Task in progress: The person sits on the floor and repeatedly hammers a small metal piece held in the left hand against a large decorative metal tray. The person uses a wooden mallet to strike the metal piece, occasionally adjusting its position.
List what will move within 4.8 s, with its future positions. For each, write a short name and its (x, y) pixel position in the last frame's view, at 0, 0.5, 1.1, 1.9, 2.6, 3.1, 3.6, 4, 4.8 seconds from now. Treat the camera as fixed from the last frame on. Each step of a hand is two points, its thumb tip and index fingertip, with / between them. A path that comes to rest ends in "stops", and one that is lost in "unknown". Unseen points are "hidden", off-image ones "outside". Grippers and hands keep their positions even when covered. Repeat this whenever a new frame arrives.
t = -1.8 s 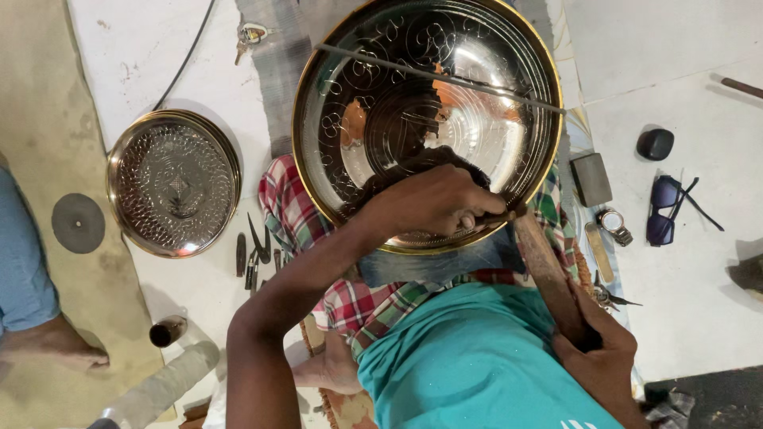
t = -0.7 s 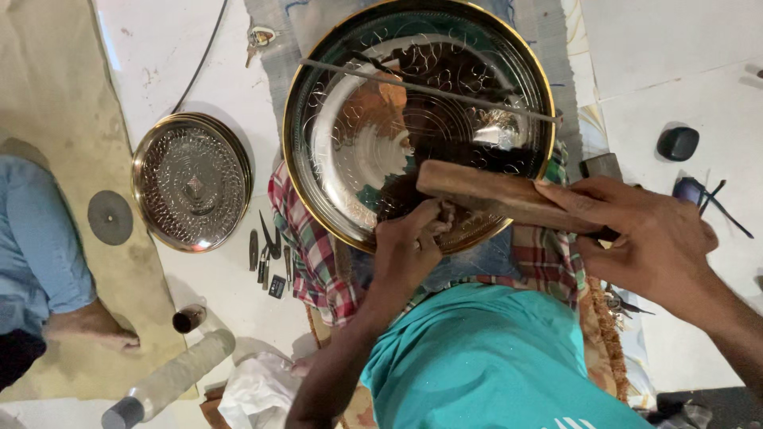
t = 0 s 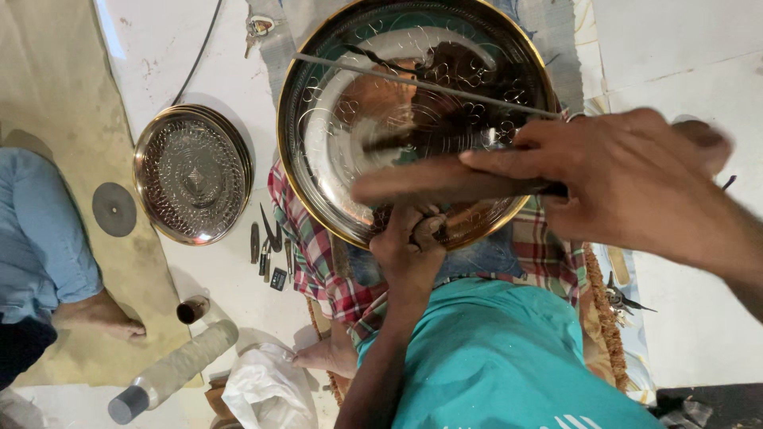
wooden mallet stick: (513, 170) (501, 165) (595, 181) (563, 245) (612, 246) (542, 177) (510, 176) (480, 172) (472, 121)
small metal engraving punch: (430, 222) (437, 219) (461, 212) (487, 206) (495, 219) (454, 215) (437, 216) (431, 215) (439, 217)
left hand: (428, 218)/(428, 213) (433, 216)/(444, 205) (450, 227)/(470, 205) (479, 223)/(490, 202) (475, 225)/(504, 213) (448, 224)/(464, 188) (432, 213)/(436, 203) (432, 215)/(431, 204) (434, 212)/(441, 202)
right hand: (559, 204)/(481, 152) (558, 199)/(493, 134) (580, 236)/(590, 166) (554, 295)/(585, 242) (573, 287)/(599, 248) (573, 234)/(552, 156) (569, 222)/(508, 157) (534, 216)/(479, 147) (546, 181)/(492, 101)

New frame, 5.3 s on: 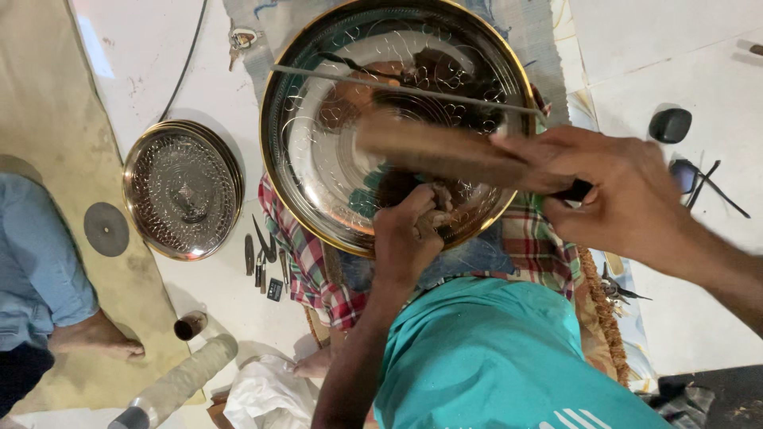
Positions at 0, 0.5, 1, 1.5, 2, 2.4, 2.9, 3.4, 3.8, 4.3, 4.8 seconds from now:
wooden mallet stick: (495, 163) (510, 195) (492, 166) (490, 160) (545, 242) (554, 254) (558, 260) (568, 187) (512, 195) (516, 180) (547, 195)
small metal engraving punch: (438, 216) (447, 218) (438, 219) (453, 214) (470, 223) (492, 217) (487, 227) (463, 209) (445, 213) (439, 213) (464, 207)
left hand: (430, 210)/(442, 200) (439, 223)/(454, 198) (431, 215)/(436, 208) (443, 218)/(458, 198) (461, 227)/(481, 211) (476, 223)/(485, 214) (471, 228)/(497, 226) (451, 230)/(467, 205) (429, 208)/(448, 195) (430, 207)/(442, 194) (453, 221)/(471, 195)
right hand: (547, 208)/(493, 132) (565, 235)/(536, 169) (547, 215)/(520, 147) (535, 211)/(505, 126) (570, 283)/(581, 225) (550, 307)/(573, 253) (562, 296)/(586, 261) (566, 257)/(571, 189) (557, 252)/(536, 181) (562, 224)/(523, 151) (557, 245)/(566, 172)

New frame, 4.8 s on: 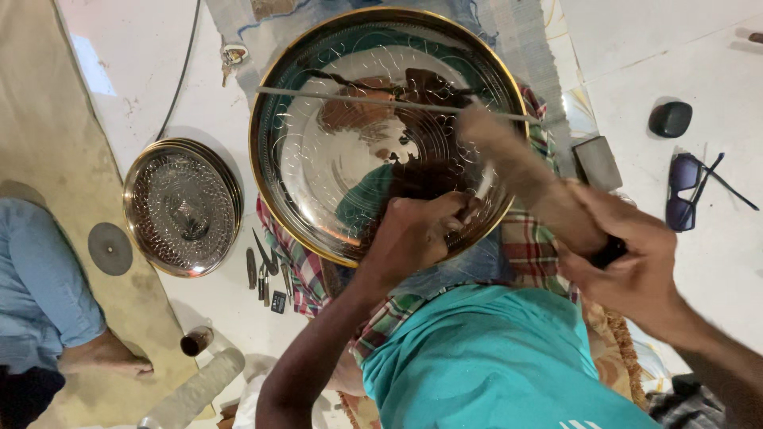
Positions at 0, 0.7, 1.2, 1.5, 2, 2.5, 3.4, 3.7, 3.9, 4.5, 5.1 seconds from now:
wooden mallet stick: (546, 197) (566, 264) (602, 233) (532, 204) (501, 162) (491, 168) (481, 176) (482, 166) (475, 153) (565, 180) (559, 249)
small metal engraving punch: (464, 212) (485, 222) (472, 215) (450, 216) (445, 214) (427, 209) (425, 214) (431, 211) (434, 209) (462, 208) (483, 214)
left hand: (454, 227)/(470, 200) (449, 223)/(491, 214) (465, 223)/(485, 204) (442, 233)/(459, 200) (426, 223)/(444, 208) (423, 218)/(430, 204) (424, 212)/(427, 203) (422, 209)/(433, 198) (421, 207)/(436, 197) (446, 226)/(462, 199) (445, 214)/(494, 203)
right hand: (560, 247)/(564, 173) (558, 315)/(590, 267) (584, 273)/(609, 224) (588, 244)/(574, 177) (560, 221)/(516, 159) (542, 231)/(519, 153) (551, 212)/(470, 154) (555, 205)/(488, 134) (554, 200)/(493, 124) (573, 247)/(568, 175) (550, 298)/(582, 247)

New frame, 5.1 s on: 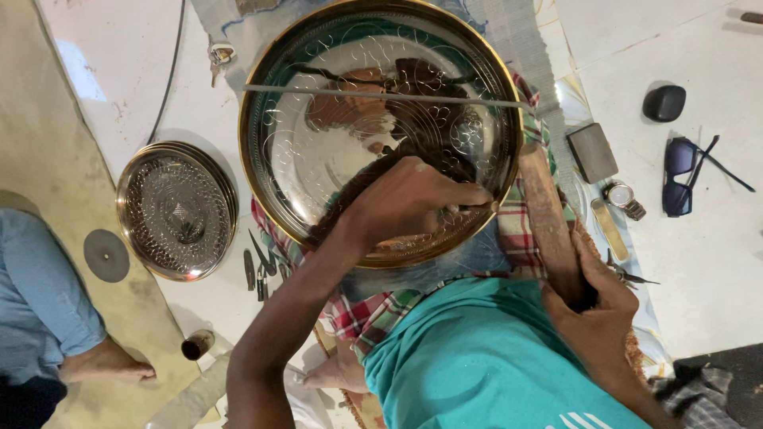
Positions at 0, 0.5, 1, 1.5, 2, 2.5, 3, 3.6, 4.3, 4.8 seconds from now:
wooden mallet stick: (557, 238) (553, 232) (519, 179) (466, 162) (500, 167) (531, 217) (583, 255) (537, 201) (470, 147) (465, 166)
small metal engraving punch: (479, 206) (473, 202) (436, 206) (429, 211) (427, 212) (455, 206) (478, 221) (444, 207) (421, 222) (419, 221)
left hand: (442, 208)/(490, 194) (441, 213)/(476, 200) (433, 213)/(440, 187) (420, 219)/(423, 202) (419, 212)/(423, 198) (439, 225)/(459, 190) (440, 220)/(488, 208) (434, 226)/(448, 189) (411, 231)/(417, 208) (413, 223)/(419, 211)
right hand: (549, 288)/(580, 236) (569, 266)/(594, 218) (578, 225)/(530, 151) (538, 197)/(474, 126) (537, 200)/(460, 131) (528, 275)/(545, 215) (565, 288)/(594, 253) (581, 239)/(564, 178) (571, 184)/(485, 130) (542, 197)/(460, 137)

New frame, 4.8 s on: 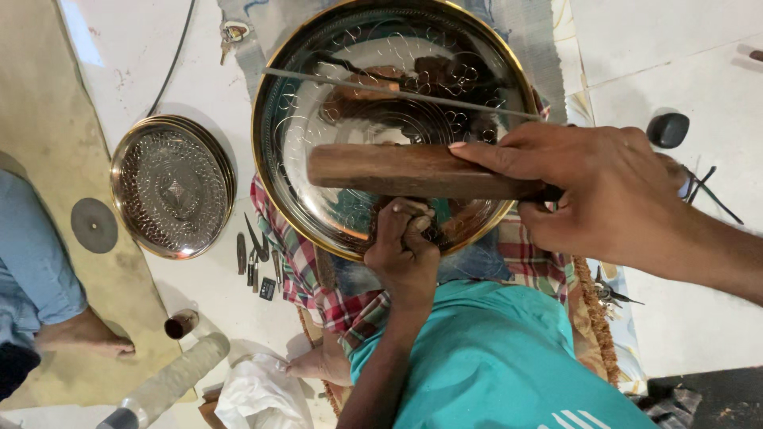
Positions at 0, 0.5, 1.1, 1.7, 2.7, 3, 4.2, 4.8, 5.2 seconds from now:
wooden mallet stick: (471, 172) (437, 158) (489, 186) (536, 251) (525, 204) (479, 173) (494, 166) (440, 173) (474, 168)
small metal engraving punch: (418, 222) (423, 218) (421, 216) (475, 214) (424, 218) (419, 218) (419, 221) (425, 217) (420, 211)
left hand: (412, 223)/(419, 212) (417, 220)/(426, 207) (411, 217)/(422, 204) (440, 221)/(482, 206) (414, 224)/(425, 191) (407, 228)/(405, 196) (416, 215)/(418, 206) (431, 228)/(425, 200) (415, 213)/(419, 197)
right hand: (542, 210)/(469, 143) (518, 208)/(448, 144) (549, 227)/(511, 163) (525, 296)/(558, 254) (572, 242)/(532, 173) (556, 217)/(485, 147) (534, 210)/(459, 140) (526, 220)/(432, 160) (540, 205)/(477, 141)

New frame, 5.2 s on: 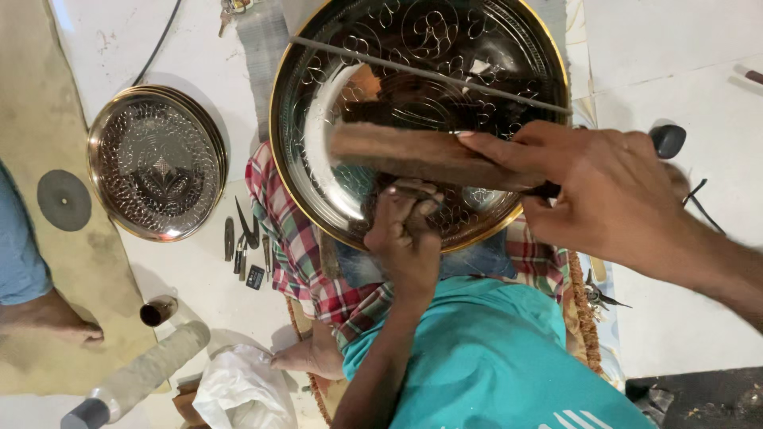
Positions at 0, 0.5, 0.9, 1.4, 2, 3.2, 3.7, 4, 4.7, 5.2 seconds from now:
wooden mallet stick: (483, 163) (527, 177) (512, 153) (509, 169) (508, 182) (549, 262) (556, 225) (523, 179) (538, 172) (526, 169)
small metal engraving punch: (422, 205) (450, 188) (433, 187) (417, 220) (431, 206) (473, 188) (412, 174) (413, 191) (417, 226) (426, 223)
left hand: (417, 206)/(422, 190) (422, 211)/(446, 175) (421, 211)/(431, 186) (414, 216)/(415, 195) (429, 220)/(440, 191) (449, 191)/(492, 188) (426, 188)/(426, 164) (417, 199)/(418, 186) (420, 212)/(421, 191) (430, 212)/(433, 189)
right hand: (546, 205)/(489, 136) (560, 247)/(559, 175) (584, 214)/(535, 150) (534, 226)/(450, 154) (568, 236)/(532, 161) (530, 301)/(565, 262) (539, 265)/(561, 233) (536, 235)/(554, 171) (564, 220)/(476, 160) (573, 207)/(491, 150)

